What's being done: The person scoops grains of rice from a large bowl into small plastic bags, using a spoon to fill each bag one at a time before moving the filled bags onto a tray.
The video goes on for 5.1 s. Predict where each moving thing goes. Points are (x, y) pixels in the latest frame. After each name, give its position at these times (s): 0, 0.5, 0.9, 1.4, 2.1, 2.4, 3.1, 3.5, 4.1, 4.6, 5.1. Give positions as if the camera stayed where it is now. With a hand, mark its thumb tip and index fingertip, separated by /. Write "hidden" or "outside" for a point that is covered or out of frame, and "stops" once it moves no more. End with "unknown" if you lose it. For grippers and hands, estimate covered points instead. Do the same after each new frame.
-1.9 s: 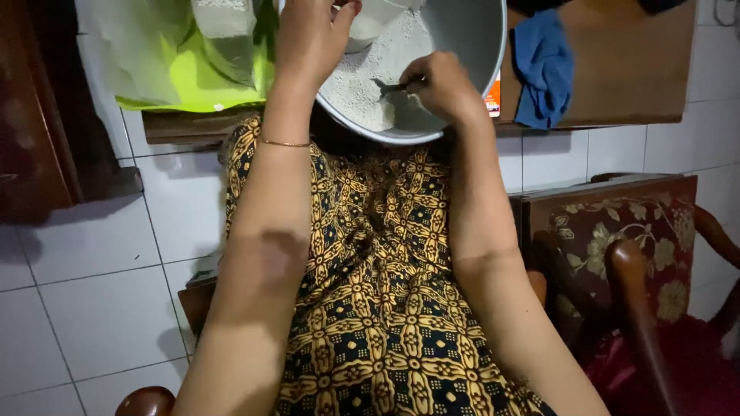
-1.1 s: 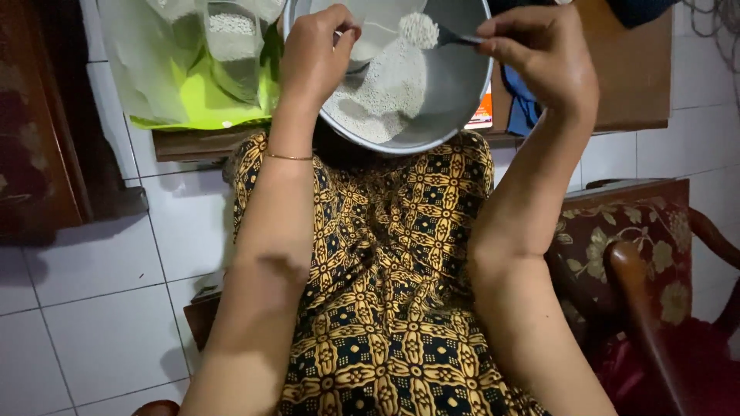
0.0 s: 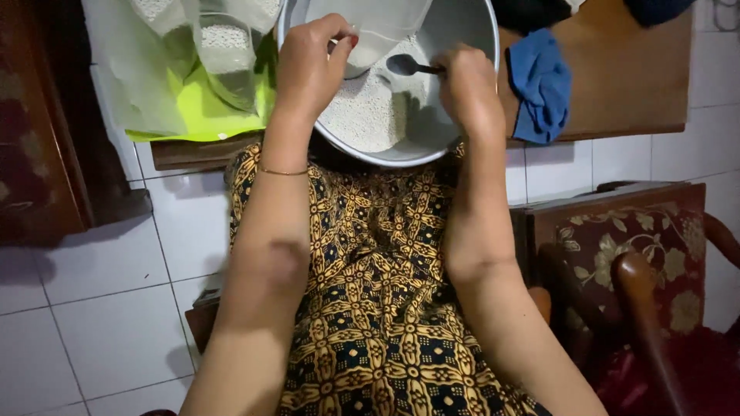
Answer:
black spoon: (420, 67) (405, 69) (400, 101) (418, 107) (400, 115) (411, 107) (469, 44) (445, 25) (447, 67) (413, 77) (402, 107)
right hand: (459, 76)/(435, 70) (436, 73)/(421, 82) (429, 102)/(411, 100) (450, 109)/(430, 103) (422, 113)/(413, 107) (430, 111)/(423, 102) (489, 46)/(486, 38) (465, 31)/(452, 16) (482, 76)/(467, 68) (456, 89)/(425, 75) (442, 112)/(410, 105)

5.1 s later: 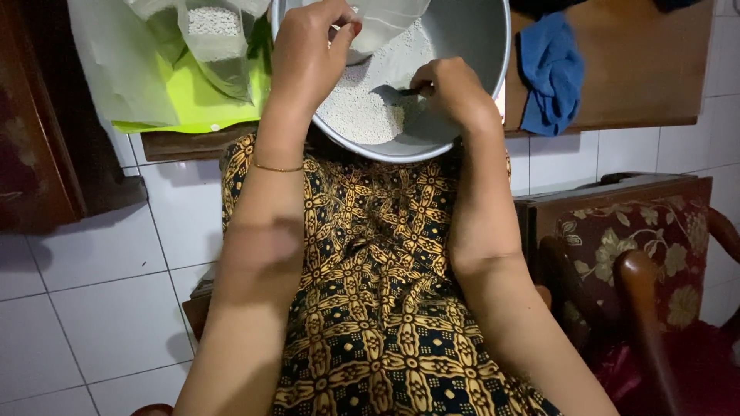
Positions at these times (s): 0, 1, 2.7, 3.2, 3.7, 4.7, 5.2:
black spoon: (404, 92) (413, 91) outside outside outside (405, 68) (378, 74)
left hand: (354, 25)/(356, 26) (350, 24)/(356, 32) (595, 384)/(612, 392) unknown
right hand: (445, 99)/(412, 90) (434, 94)/(429, 85) outside outside outside (434, 63)/(420, 64) (403, 75)/(389, 75)

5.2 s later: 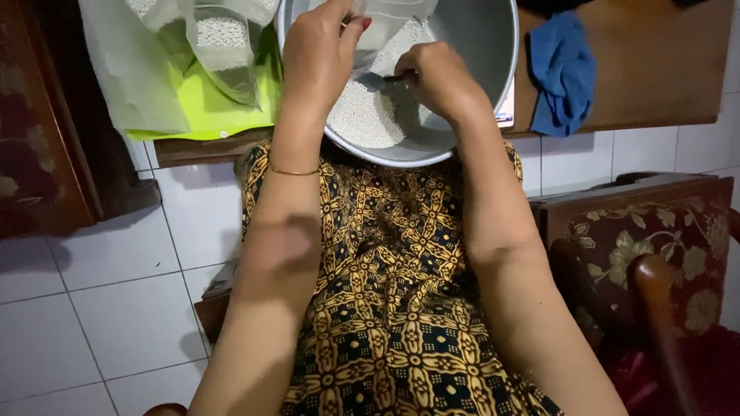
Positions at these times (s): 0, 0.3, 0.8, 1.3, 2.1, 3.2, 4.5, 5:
black spoon: (386, 80) (384, 103) (408, 90) (453, 67) outside (395, 69) (446, 84) (472, 45)
left hand: (365, 17)/(358, 25) (360, 18)/(354, 29) (356, 22)/(356, 30) (356, 32)/(363, 33) (362, 34)/(366, 38) (364, 31)/(368, 31) (361, 32)/(365, 33) (366, 33)/(364, 39)
right hand: (410, 80)/(397, 81) (408, 99)/(389, 97) (432, 86)/(424, 81) (476, 71)/(474, 61) outside (432, 65)/(409, 65) (469, 87)/(460, 74) unknown

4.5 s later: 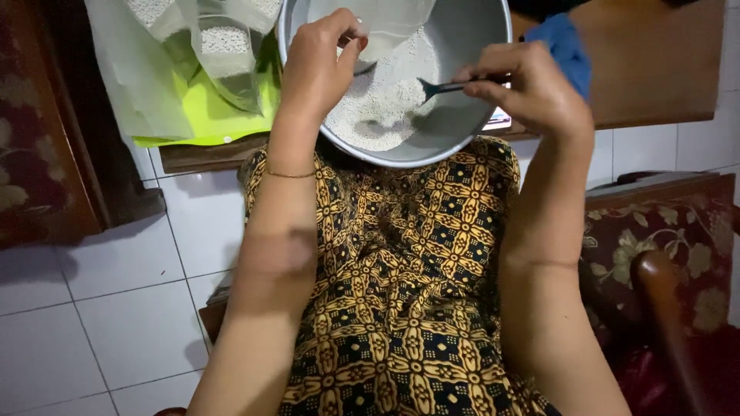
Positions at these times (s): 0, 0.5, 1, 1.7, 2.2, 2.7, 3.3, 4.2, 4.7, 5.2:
black spoon: (443, 88) (467, 50) outside (431, 33) (394, 65) (398, 103) (405, 115) (437, 104) (473, 25) (456, 62)
clear plastic bag: (391, 28) (391, 22) (393, 19) (382, 24) (378, 24) (384, 33) (389, 45) (396, 41) (398, 41) (405, 37)
left hand: (359, 40)/(363, 41) (363, 41)/(362, 46) (362, 35)/(358, 44) (348, 31)/(349, 39) (341, 17)/(348, 13) (358, 27)/(361, 29) (365, 47)/(367, 51) (362, 57)/(362, 60) (366, 60)/(368, 61) (368, 62)/(371, 63)

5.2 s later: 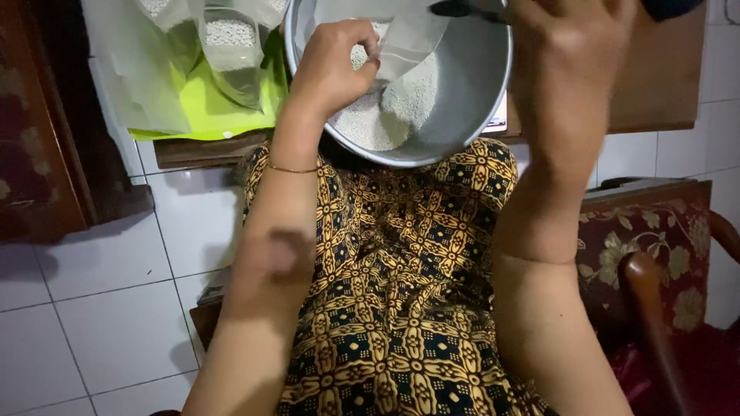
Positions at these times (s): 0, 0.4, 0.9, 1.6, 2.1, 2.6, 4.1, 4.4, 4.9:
black spoon: (455, 64) (444, 83) (420, 98) (405, 114) (431, 108) (481, 25) (391, 93) (390, 118) (415, 109)

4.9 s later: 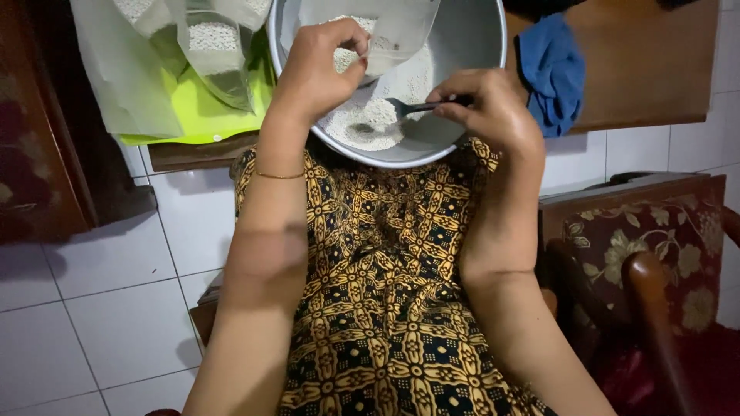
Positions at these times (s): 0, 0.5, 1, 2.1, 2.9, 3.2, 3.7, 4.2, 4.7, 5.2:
black spoon: (414, 107) (482, 45) (489, 28) (435, 69) (420, 107) (414, 115) (402, 115) (416, 111) (471, 64) hidden
clear plastic bag: (399, 31) (405, 44) (408, 39) (404, 43) (403, 44) (404, 43) (404, 43) (403, 42) (400, 49) (407, 58)
left hand: (359, 61)/(363, 59) (373, 64)/(370, 69) (372, 64)/(371, 68) (364, 65)/(363, 67) (369, 65)/(364, 66) (370, 65)/(364, 67) (367, 65)/(364, 67) (368, 67)/(362, 67) (366, 65)/(364, 70) (367, 66)/(373, 73)
right hand: (435, 110)/(429, 102) (503, 50)/(501, 42) (510, 32)/(512, 37) (474, 77)/(460, 75) (470, 104)/(457, 109) (448, 112)/(432, 117) (431, 111)/(412, 110) (437, 111)/(431, 102) (500, 63)/(496, 62) unknown

